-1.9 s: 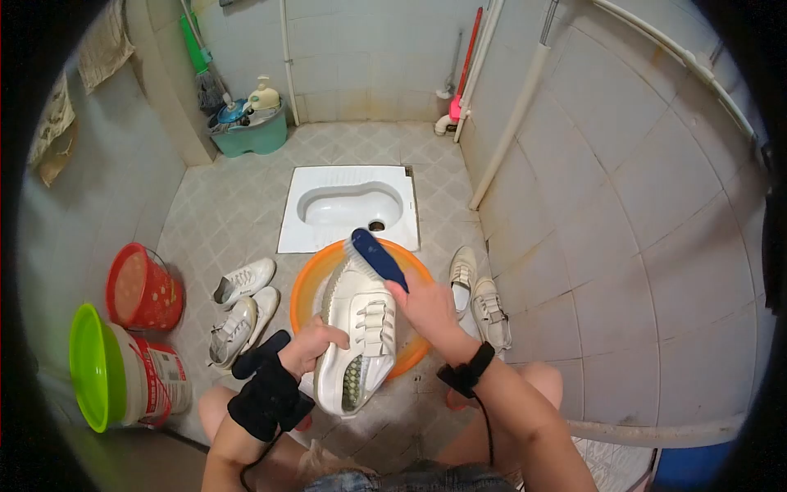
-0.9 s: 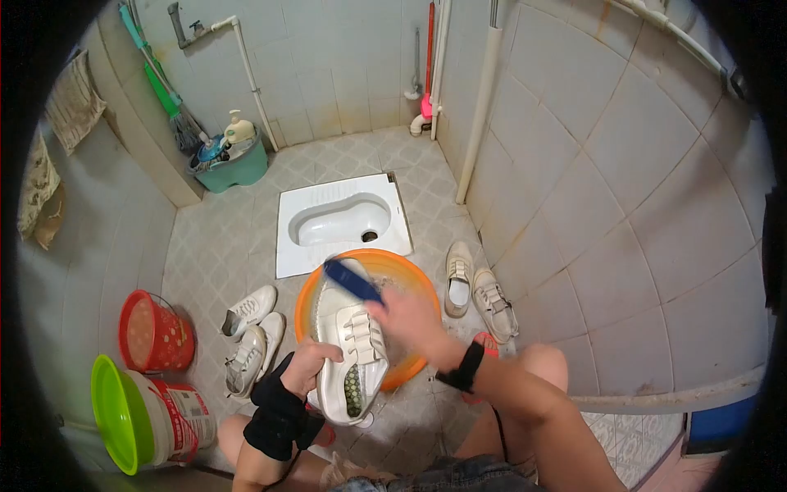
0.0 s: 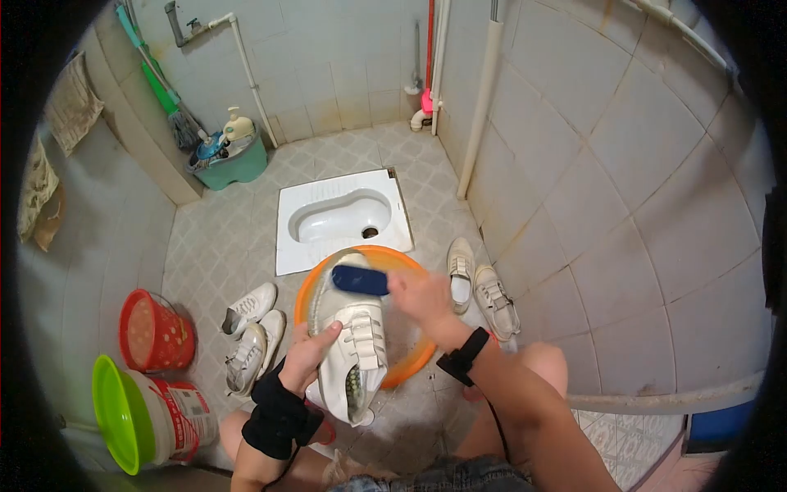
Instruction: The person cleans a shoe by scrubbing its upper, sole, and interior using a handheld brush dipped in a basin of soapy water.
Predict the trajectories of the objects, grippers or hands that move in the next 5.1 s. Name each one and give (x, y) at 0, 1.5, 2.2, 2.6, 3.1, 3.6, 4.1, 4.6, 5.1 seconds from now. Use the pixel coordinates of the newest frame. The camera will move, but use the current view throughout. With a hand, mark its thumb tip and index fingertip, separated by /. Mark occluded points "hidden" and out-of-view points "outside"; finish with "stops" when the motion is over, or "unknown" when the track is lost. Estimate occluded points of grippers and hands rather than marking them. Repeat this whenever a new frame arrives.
white sneaker with green-patterned lining: (350, 335) (351, 326) (371, 295) (357, 296) (343, 300) (336, 295) (322, 294) (330, 293) (322, 281)
blue and white scrub brush: (369, 283) (385, 264) (413, 256) (412, 271) (395, 275) (384, 272) (349, 286) (350, 286) (346, 302)
left hand: (340, 324)/(342, 314) (342, 315)/(358, 312) (371, 330)/(368, 324) (340, 313)/(335, 316) (333, 315)/(344, 299) (331, 309)/(343, 295) (321, 299)/(328, 288) (329, 301)/(335, 291) (322, 300)/(326, 284)
right hand: (386, 277)/(401, 288) (365, 285)/(369, 299) (386, 272)/(395, 279) (382, 283)/(389, 290) (367, 293)/(377, 295) (361, 285)/(367, 300) (355, 308)/(376, 305) (364, 313)/(378, 308) (358, 322)/(376, 321)

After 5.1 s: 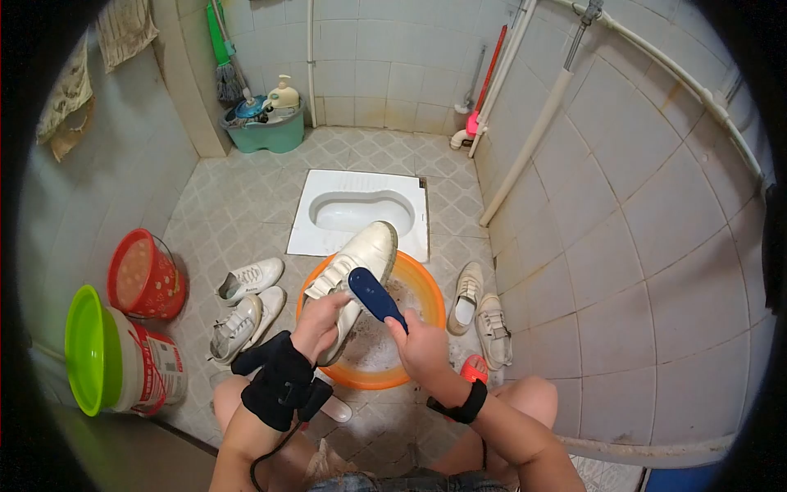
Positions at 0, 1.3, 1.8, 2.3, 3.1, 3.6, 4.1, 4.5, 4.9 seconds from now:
white sneaker with green-patterned lining: (354, 273) (369, 301) (364, 300) (341, 263) (360, 275) (366, 274) (366, 278) (358, 279) (365, 283)
blue and white scrub brush: (378, 300) (397, 280) (401, 283) (397, 290) (382, 313) (379, 310) (378, 316) (416, 276) (392, 325)
left hand: (351, 291)/(357, 277) (373, 304)/(375, 290) (365, 299)/(366, 285) (338, 265)/(342, 252) (353, 273)/(364, 267) (352, 272)/(369, 271) (352, 277)/(368, 276) (336, 269)/(360, 267) (334, 262)/(365, 260)
right hand: (386, 322)/(402, 324) (403, 298)/(417, 306) (403, 307)/(421, 314) (405, 313)/(420, 324) (388, 334)/(403, 339) (385, 334)/(405, 335) (383, 341)/(403, 342) (404, 298)/(410, 305) (370, 328)/(369, 326)

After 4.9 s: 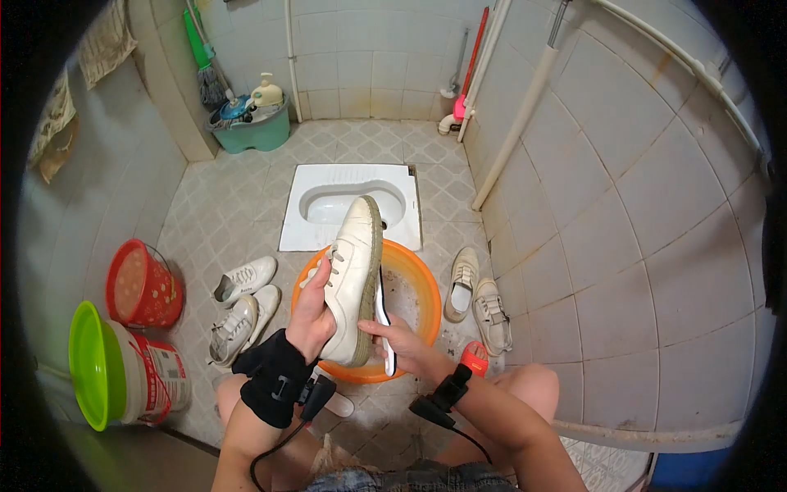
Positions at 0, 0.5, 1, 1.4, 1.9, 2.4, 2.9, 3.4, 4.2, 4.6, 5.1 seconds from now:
white sneaker with green-patterned lining: (353, 277) (363, 278) (374, 275) (391, 264) (345, 251) (354, 268) (361, 271) (385, 267) (376, 283) (390, 276) (395, 275)
blue and white scrub brush: (384, 317) (391, 316) (407, 295) (422, 287) (404, 258) (373, 298) (386, 288) (363, 286) (434, 248) (440, 270) (434, 276)
left hand: (320, 257)/(352, 253) (341, 266)/(365, 266) (369, 340)/(368, 330) (379, 328)/(367, 299) (337, 301)/(335, 287) (334, 316)/(329, 294) (340, 313)/(333, 292) (348, 311)/(337, 283) (339, 294)/(343, 288) (348, 302)/(363, 298) (381, 319)/(373, 307)
right hand: (360, 322)/(361, 320) (369, 315)/(367, 309) (379, 302)/(384, 305) (395, 287)/(396, 283) (406, 285)/(416, 289) (385, 321)/(399, 323) (392, 309)/(409, 315) (372, 314)/(393, 313) (425, 268)/(434, 282) (418, 269)/(417, 279) (403, 286)/(404, 281)

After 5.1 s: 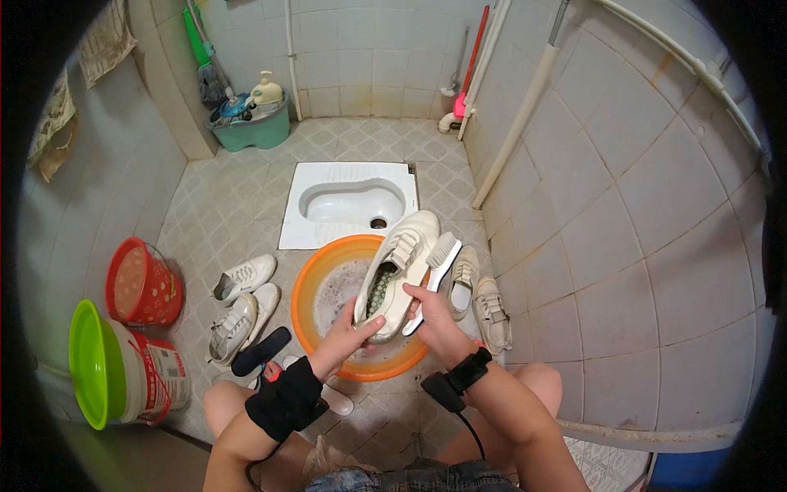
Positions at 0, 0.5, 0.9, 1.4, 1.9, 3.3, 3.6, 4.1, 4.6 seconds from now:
white sneaker with green-patterned lining: (396, 272) (385, 269) (385, 271) (359, 311) (256, 301) (235, 311) stops
blue and white scrub brush: (435, 273) (421, 264) (420, 268) (410, 282) (407, 283) (460, 277) (460, 217) (458, 281) (480, 253)
left hand: (382, 317)/(374, 305) (391, 363)/(375, 342) (387, 352)/(380, 335) (358, 328)/(350, 311) (255, 311)/(241, 305) (345, 329)/(345, 301) (355, 322)/(356, 295) (342, 330)/(342, 302) (336, 325)/(336, 300)
right hand: (404, 284)/(405, 278) (396, 289)/(406, 278) (395, 293)/(408, 281) (407, 284)/(403, 289) (402, 290)/(401, 295) (461, 297)/(464, 300) (460, 244)/(461, 248) (452, 300)/(454, 298) (466, 274)/(478, 270)

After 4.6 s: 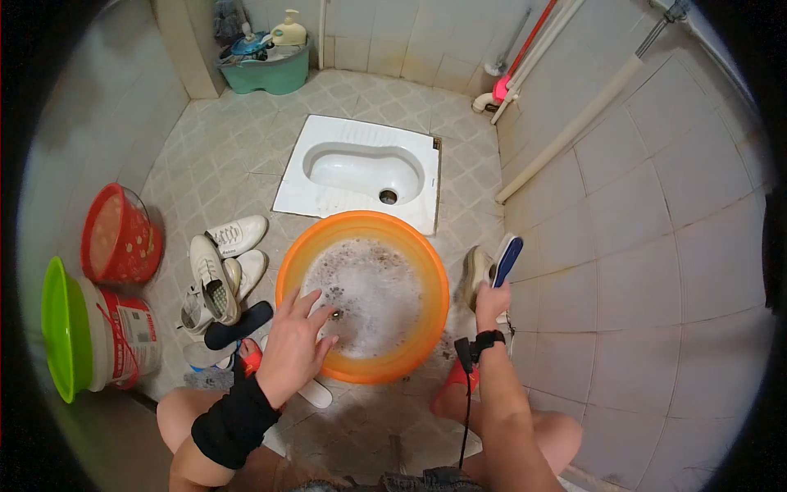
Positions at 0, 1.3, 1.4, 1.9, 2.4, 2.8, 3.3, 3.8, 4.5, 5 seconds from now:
blue and white scrub brush: (505, 262) (370, 295) (361, 297) (371, 295) (398, 300) (387, 301) (368, 299) (369, 312) (356, 311) (391, 293)
beige sneaker: (477, 278) (359, 292) (362, 285) (364, 290) (368, 289) (359, 297) (343, 307) (347, 272) (363, 293) (362, 295)
left hand: (329, 342)/(333, 310) (316, 343)/(317, 312) (315, 341)/(317, 312) (310, 337)/(312, 308) (315, 340)/(317, 312) (318, 339)/(321, 314) (343, 304)/(342, 319) (324, 272)/(349, 267) (328, 285)/(356, 286) (324, 275)/(361, 276)
right hand: (485, 283)/(498, 281) (369, 312)/(382, 304) (369, 311)/(379, 295) (375, 306)/(379, 295) (374, 316)/(396, 313) (376, 316)/(376, 319) (350, 325)/(354, 319) (376, 342)/(381, 323) (392, 323)/(395, 288) (413, 320)/(418, 286)

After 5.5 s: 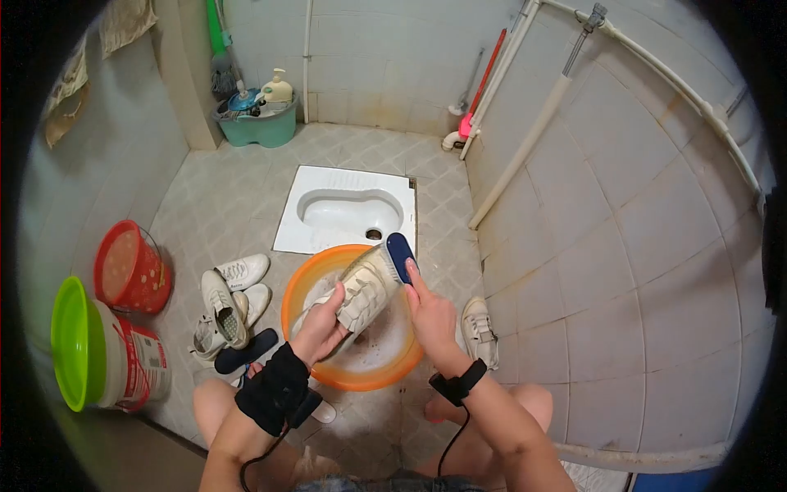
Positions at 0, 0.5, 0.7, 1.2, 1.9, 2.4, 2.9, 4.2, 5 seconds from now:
blue and white scrub brush: (401, 261) (373, 289) (362, 298) (377, 286) (402, 266) (351, 325) (389, 286) (412, 268) (428, 264)
beige sneaker: (362, 293) (333, 301) (331, 304) (339, 300) (367, 292) (369, 293) (373, 292) (384, 286) (366, 265)
left hand: (339, 283)/(361, 284) (357, 308)/(351, 324) (356, 308)/(346, 331) (352, 299)/(356, 306) (344, 286)/(363, 282) (333, 280)/(363, 281) (338, 274)/(369, 277) (346, 269)/(379, 271) (359, 263)/(379, 258)
right hand: (406, 292)/(411, 262) (386, 323)/(382, 294) (387, 321)/(386, 292) (401, 309)/(404, 281) (401, 304)/(402, 275) (377, 347)/(372, 319) (396, 318)/(397, 289) (415, 296)/(428, 266) (425, 292)/(429, 277)

